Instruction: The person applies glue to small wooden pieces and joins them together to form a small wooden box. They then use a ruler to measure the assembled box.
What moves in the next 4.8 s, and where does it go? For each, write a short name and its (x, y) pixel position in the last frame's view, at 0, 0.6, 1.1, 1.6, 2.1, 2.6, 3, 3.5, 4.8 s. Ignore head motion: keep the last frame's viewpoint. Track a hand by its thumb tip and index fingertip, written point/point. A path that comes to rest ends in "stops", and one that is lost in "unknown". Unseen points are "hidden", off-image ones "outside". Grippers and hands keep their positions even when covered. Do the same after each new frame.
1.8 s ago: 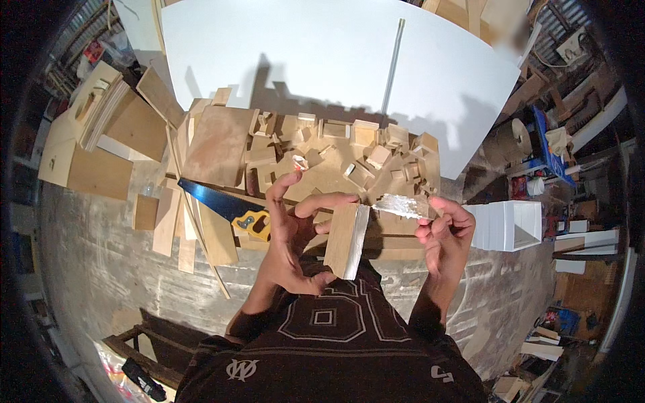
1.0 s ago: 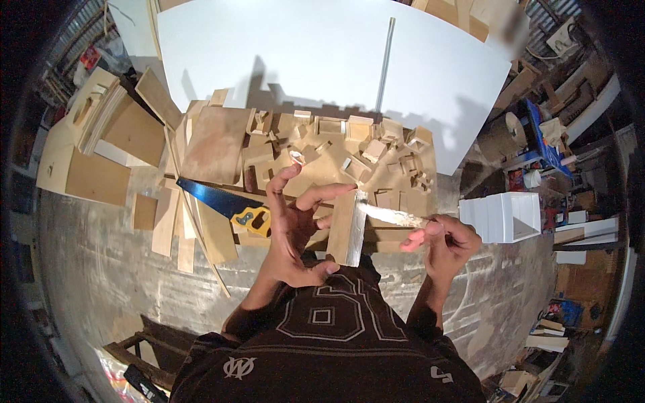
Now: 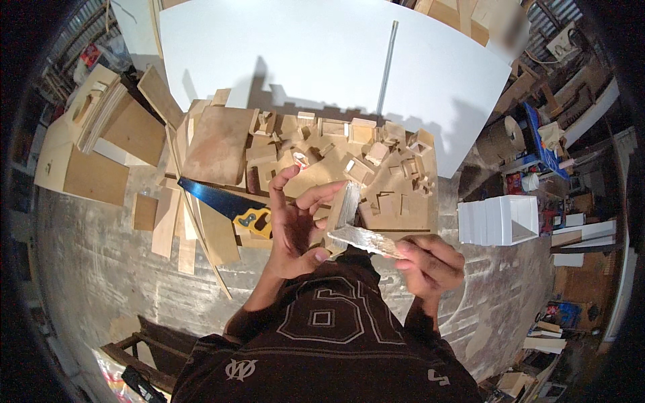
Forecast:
thick wooden block: (344, 216) (345, 216) (346, 201) (347, 191) (347, 190) (347, 191) (347, 195) (342, 200) (342, 188)
glue-coated spreader stick: (368, 241) (380, 199) (380, 204) (379, 197) (384, 199) (386, 196) (390, 204) (374, 205) (373, 197)
left hand: (333, 250)/(297, 165) (336, 245)/(302, 164) (346, 233)/(298, 159) (349, 224)/(300, 154) (349, 222)/(300, 150) (347, 224)/(299, 150) (347, 228)/(297, 157) (344, 232)/(293, 162) (344, 217)/(293, 153)
right hand: (394, 254)/(404, 239) (402, 224)/(407, 211) (411, 225)/(410, 215) (402, 214)/(405, 202) (415, 209)/(414, 200) (415, 214)/(415, 204) (405, 227)/(416, 211) (396, 225)/(402, 214) (396, 209)/(396, 197)

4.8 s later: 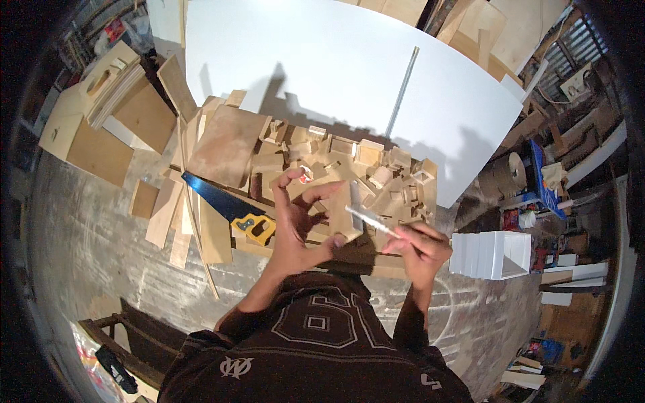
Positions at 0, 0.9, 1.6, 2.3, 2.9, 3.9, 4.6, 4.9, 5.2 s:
thick wooden block: (346, 212) (253, 219) (275, 211) (340, 213) (372, 214) (367, 218) (328, 204) (310, 214) (292, 211)
thin wooden slat: hidden (319, 206) (324, 211) (367, 218) (399, 227) (390, 231) (370, 218) (343, 213) (324, 206)
glue-coated spreader stick: (374, 223) (315, 172) stops
left hand: (344, 239)/(304, 171) (251, 246)/(221, 194) (278, 241)/(242, 184) (333, 248)/(311, 181) (363, 246)/(339, 177) (351, 255)/(323, 170) (322, 236)/(295, 172) (308, 238)/(286, 193) (293, 235)/(272, 193)
right hand: (394, 236)/(395, 225) (316, 174)/(320, 179) (326, 208)/(331, 202) (370, 223)/(365, 191) (407, 253)/(394, 198) (404, 249)/(393, 198) (372, 238)/(377, 192) (336, 226)/(344, 199) (324, 217)/(328, 195)

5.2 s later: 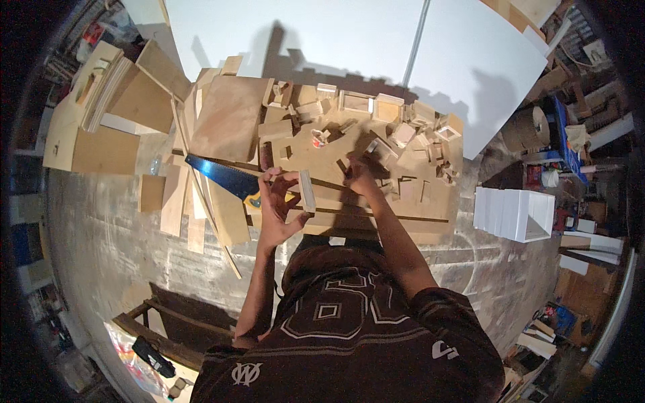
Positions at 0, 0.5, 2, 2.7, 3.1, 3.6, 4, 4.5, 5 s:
thick wooden block: (306, 190) (324, 170) stops
thin wooden slat: (344, 168) (348, 178) (332, 182) (290, 183) (267, 190) (272, 189) (294, 198) (320, 211) (340, 210)
glue-coated spreader stick: (333, 134) (333, 134) (333, 134) (333, 134) (333, 136) (330, 130) (345, 174) (392, 185) (399, 188)
left hand: (310, 215)/(282, 171) (326, 184)/(314, 153) (314, 186)/(307, 162) (286, 191)/(287, 177) (265, 195)/(259, 182) (270, 196)/(259, 181) (276, 192)/(299, 187) (304, 196)/(330, 189) (326, 209)/(344, 201)
right hand: (345, 180)/(347, 156) (342, 181)/(350, 164) (336, 181)/(336, 184) (321, 151)/(327, 147) (331, 136)/(339, 136) (342, 129)/(343, 132) (373, 179)/(374, 167) (428, 197)/(418, 176) (436, 205)/(424, 188)

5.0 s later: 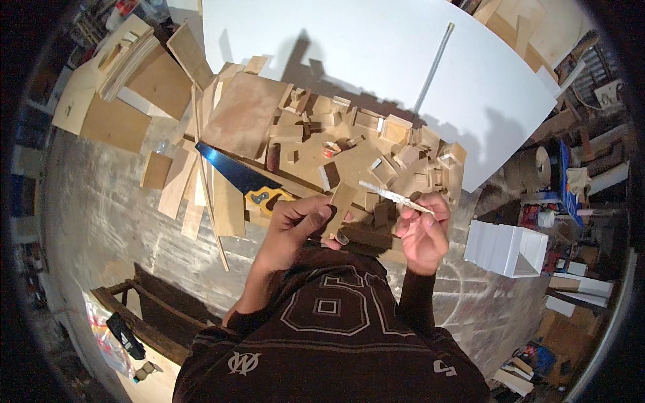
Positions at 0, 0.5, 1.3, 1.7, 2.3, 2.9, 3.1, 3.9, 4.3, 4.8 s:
thin wooden slat: (339, 210) (352, 215) (340, 236) (340, 244) (340, 237) (342, 237) (341, 238) (341, 241) (339, 242) (345, 249)
glue-coated spreader stick: (395, 197) (408, 219) (388, 227) (374, 233) (373, 235) (381, 229) (386, 224) (375, 249) (369, 243) (359, 243)
left hand: (326, 206)/(343, 203) (338, 226)/(347, 207) (338, 223)/(341, 211) (336, 225)/(341, 214) (338, 219)/(343, 214) (337, 217)/(343, 212) (340, 213)/(345, 209) (343, 214)/(348, 208) (340, 212)/(345, 207) (345, 220)/(354, 215)
right hand: (428, 217)/(419, 200) (438, 220)/(431, 205) (407, 236)/(409, 224) (397, 233)/(396, 225) (396, 230)/(394, 222) (401, 229)/(400, 222) (406, 234)/(409, 230) (398, 263)/(398, 259) (391, 259)/(392, 253) (382, 261)/(384, 258)

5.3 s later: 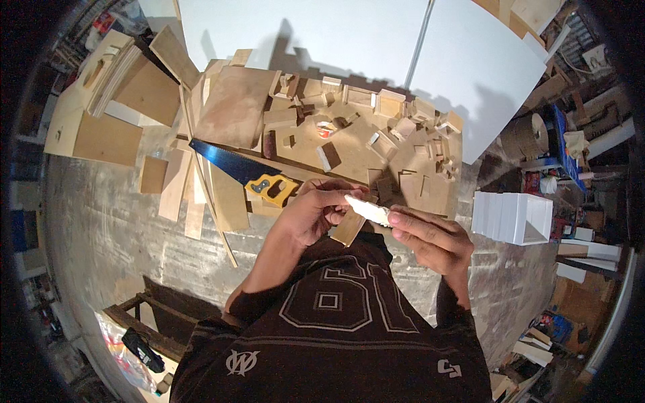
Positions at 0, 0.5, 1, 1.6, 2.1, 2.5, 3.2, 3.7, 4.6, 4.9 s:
thin wooden slat: (351, 222) (351, 220) (352, 211) (337, 195) (310, 174) (321, 154) (324, 156) (324, 156) (320, 151) (325, 148)
glue-coated spreader stick: (371, 212) (374, 230) (386, 203) (374, 202) (337, 126) (333, 129) (341, 130) (343, 131) (355, 127) (365, 134)
left hand: (351, 196)/(360, 188) (349, 195)/(354, 189) (344, 195)/(348, 189) (324, 181)/(326, 176) (309, 165)/(309, 162) (320, 142)/(323, 135) (322, 143)/(327, 135) (320, 143)/(329, 133) (313, 135)/(314, 134) (316, 137)/(319, 132)
right hand: (398, 236)/(397, 229) (409, 242)/(407, 241) (405, 198)/(403, 192) (391, 193)/(387, 189) (346, 129)/(344, 124) (337, 130)/(338, 130) (334, 130)/(336, 125) (342, 127)/(345, 124) (367, 127)/(367, 125) (383, 133)/(379, 131)

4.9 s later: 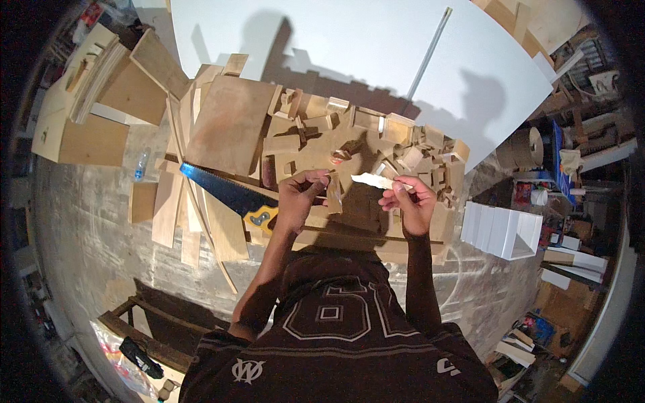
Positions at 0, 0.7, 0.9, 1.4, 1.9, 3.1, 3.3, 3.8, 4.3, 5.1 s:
thin wooden slat: (334, 192) (353, 247) (354, 254) (357, 251) (361, 244) (363, 235) (362, 233) (360, 230) (355, 228) (349, 227)
glue-coated spreader stick: (378, 181) (400, 233) (399, 237) (395, 237) (400, 247) (402, 247) (396, 252) (397, 255) (395, 234) (384, 242)
left hand: (325, 180)/(327, 173) (349, 233)/(349, 224) (352, 240)/(351, 230) (352, 233)/(353, 224) (355, 230)/(357, 220) (354, 222)/(351, 214) (352, 218)/(349, 210) (350, 213)/(348, 207) (346, 214)/(343, 208) (339, 214)/(336, 210)
right hand: (397, 183)/(392, 178) (420, 241)/(426, 236) (423, 245)/(428, 242) (423, 244)/(427, 241) (434, 243)/(431, 236) (434, 245)/(431, 241) (427, 250)/(426, 244) (425, 253)/(426, 246) (423, 241)/(419, 233) (413, 244)/(408, 237)

